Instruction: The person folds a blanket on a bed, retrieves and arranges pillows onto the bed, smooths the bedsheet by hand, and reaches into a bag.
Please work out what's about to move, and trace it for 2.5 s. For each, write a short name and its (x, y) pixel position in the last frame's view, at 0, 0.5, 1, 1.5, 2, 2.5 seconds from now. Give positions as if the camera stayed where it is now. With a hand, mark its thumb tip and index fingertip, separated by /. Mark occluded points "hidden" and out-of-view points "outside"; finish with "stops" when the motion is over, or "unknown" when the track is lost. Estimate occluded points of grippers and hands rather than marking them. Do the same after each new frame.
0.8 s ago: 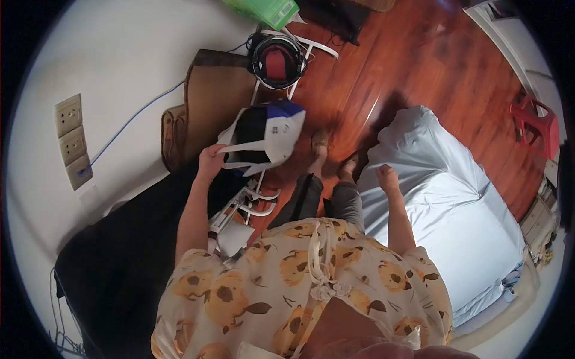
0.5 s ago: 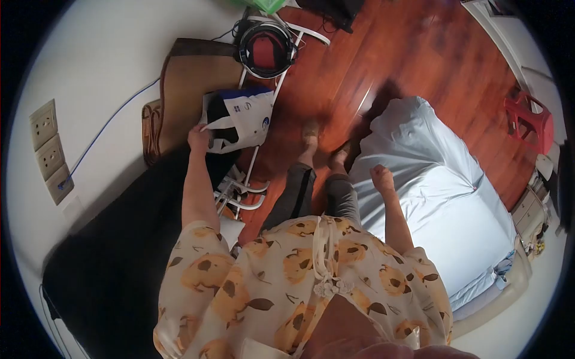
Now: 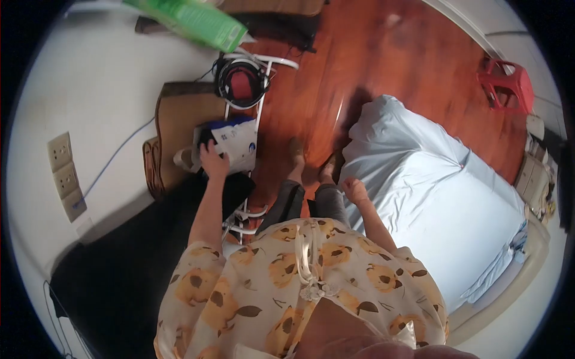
white and blue tote bag: (228, 146) (253, 156) hidden hidden hidden hidden
left hand: (224, 154)/(210, 139) (335, 150)/(336, 137) (403, 49)/(403, 43) (464, 27)/(461, 25) (517, 43)/(514, 42) unknown
right hand: (342, 183)/(344, 184) (370, 219)/(371, 219) (396, 177)/(393, 176) (487, 121)/(478, 115) (501, 115)/(498, 115) (551, 127)/(550, 129)

